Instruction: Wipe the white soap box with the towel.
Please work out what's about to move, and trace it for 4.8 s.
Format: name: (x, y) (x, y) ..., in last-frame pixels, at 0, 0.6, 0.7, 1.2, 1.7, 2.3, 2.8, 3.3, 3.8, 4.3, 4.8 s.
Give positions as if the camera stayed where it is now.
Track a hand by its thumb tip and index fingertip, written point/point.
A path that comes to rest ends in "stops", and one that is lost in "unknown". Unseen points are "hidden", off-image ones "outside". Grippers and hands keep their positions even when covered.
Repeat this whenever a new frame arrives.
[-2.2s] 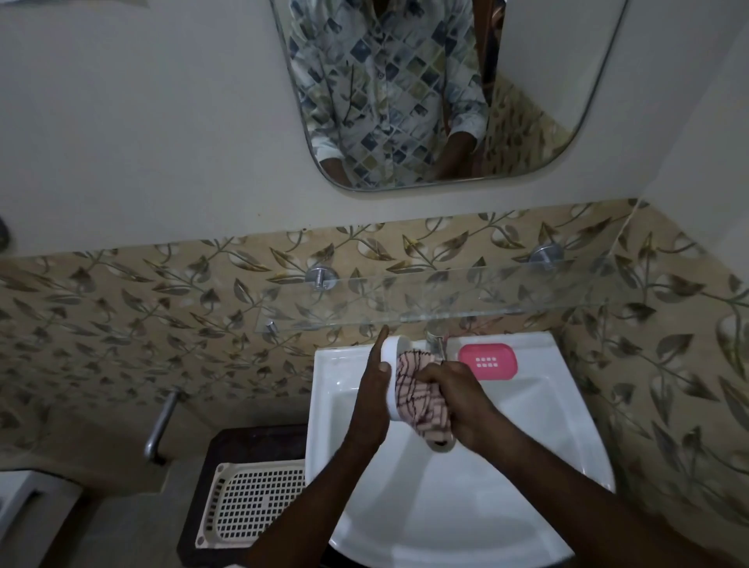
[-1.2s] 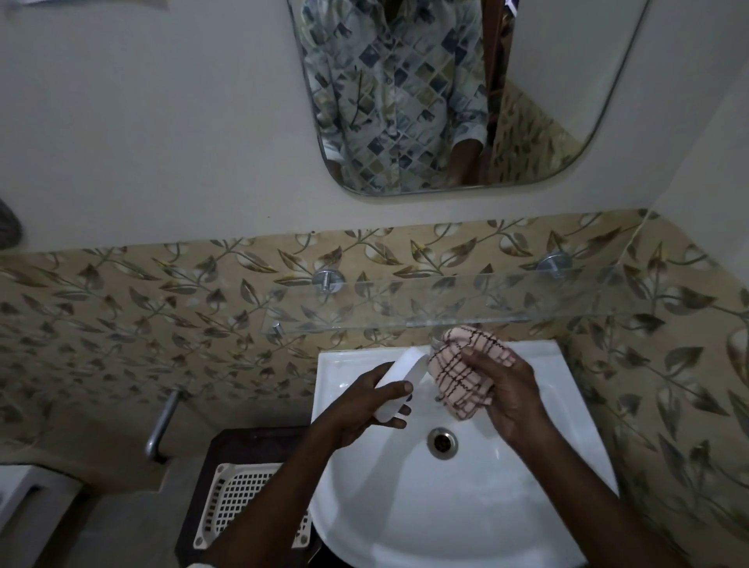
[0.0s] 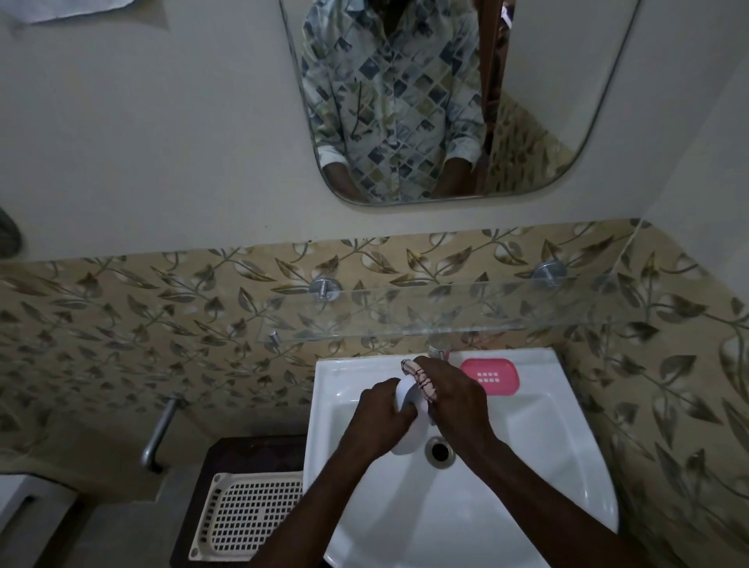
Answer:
white soap box half: (408, 413) (400, 391) (394, 373) (401, 390) (408, 376) (396, 390) (385, 403) (368, 386) (372, 392) (352, 394) (339, 404)
checked towel: (419, 379) (422, 372) (422, 424) (428, 405) (428, 407) (377, 401) (416, 403) (416, 408) (466, 420) (412, 430) (386, 398)
left hand: (411, 397)/(408, 390) (382, 364)/(391, 358) (374, 357)/(382, 351) (375, 373)/(387, 360) (388, 382)/(394, 391) (368, 384)/(397, 372) (390, 390)/(400, 374) (387, 378)/(366, 354) (356, 370)/(373, 364) (334, 373)/(354, 366) (319, 379)/(343, 370)
right hand: (428, 377)/(410, 363) (413, 377)/(418, 359) (413, 387)/(419, 381) (431, 372)/(432, 375) (432, 387)/(432, 381) (371, 416)/(364, 373) (410, 366)/(400, 380) (436, 377)/(411, 383) (476, 405)/(463, 400) (419, 427)/(415, 421) (391, 389)/(386, 385)

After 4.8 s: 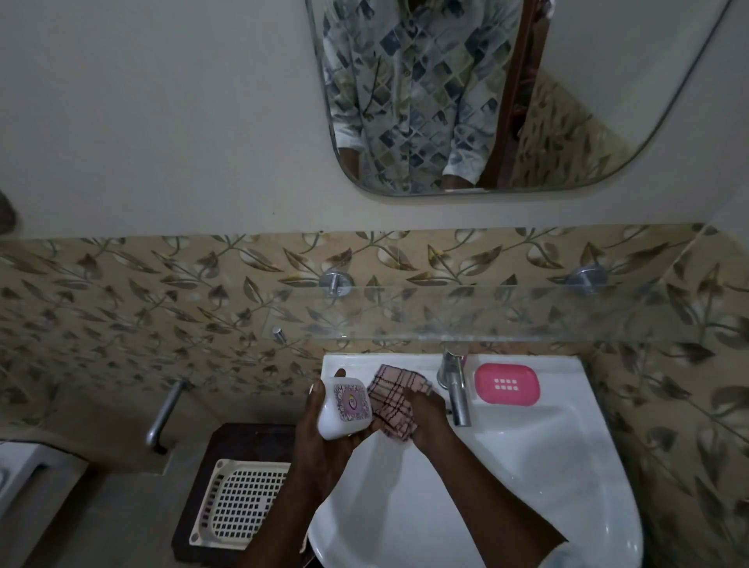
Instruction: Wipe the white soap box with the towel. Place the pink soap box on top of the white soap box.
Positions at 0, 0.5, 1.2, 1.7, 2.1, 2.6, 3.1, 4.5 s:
white soap box half: (345, 408) (359, 396) (424, 395) (401, 398) (413, 401) (424, 389) (418, 415) (422, 402)
pink soap box half: (507, 384) (507, 384) (507, 384) (498, 380) (507, 383) (457, 415) (445, 417) (441, 400)
checked towel: (396, 399) (395, 365) (387, 372) stops
left hand: (325, 382)/(351, 371) (355, 374)/(363, 363) (395, 387)/(402, 378) (377, 396)/(378, 378) (392, 397)/(386, 378) (419, 386)/(410, 360) (423, 387)/(432, 380) (438, 385)/(435, 358)
right hand: (402, 391)/(395, 385) (387, 374)/(384, 376) (457, 385)/(443, 386) (504, 408)/(501, 362) (496, 413)/(515, 371) (460, 428)/(435, 345) (421, 435)/(450, 350) (435, 411)/(432, 357)

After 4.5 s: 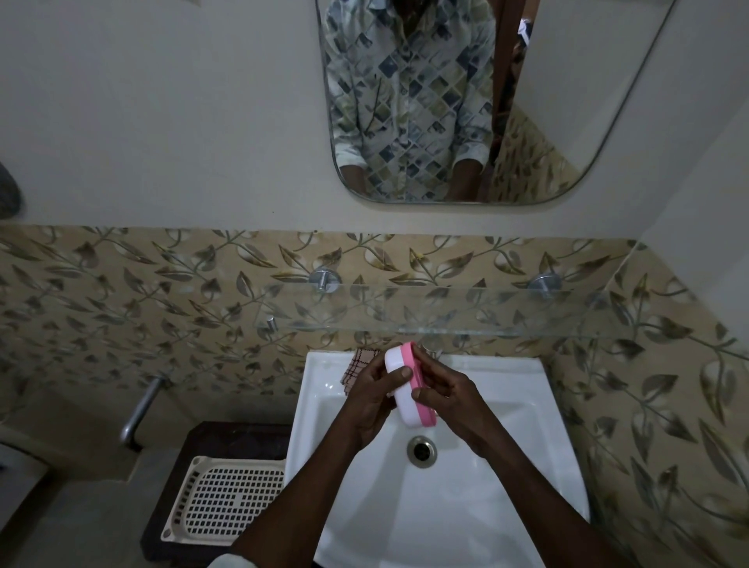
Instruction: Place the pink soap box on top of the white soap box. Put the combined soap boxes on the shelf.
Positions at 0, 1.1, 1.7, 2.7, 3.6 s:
white soap box half: (401, 386) (401, 381) (397, 381) (410, 386) (433, 290)
pink soap box half: (418, 384) (417, 376) (412, 380) (421, 374) (434, 315)
left hand: (416, 371)/(413, 350) (410, 358)/(416, 349) (406, 359)/(407, 345) (396, 358)/(397, 355) (407, 284)/(401, 283)
right hand: (413, 394)/(412, 347) (410, 382)/(420, 342) (404, 387)/(410, 345) (410, 408)/(429, 369) (459, 279)/(463, 289)

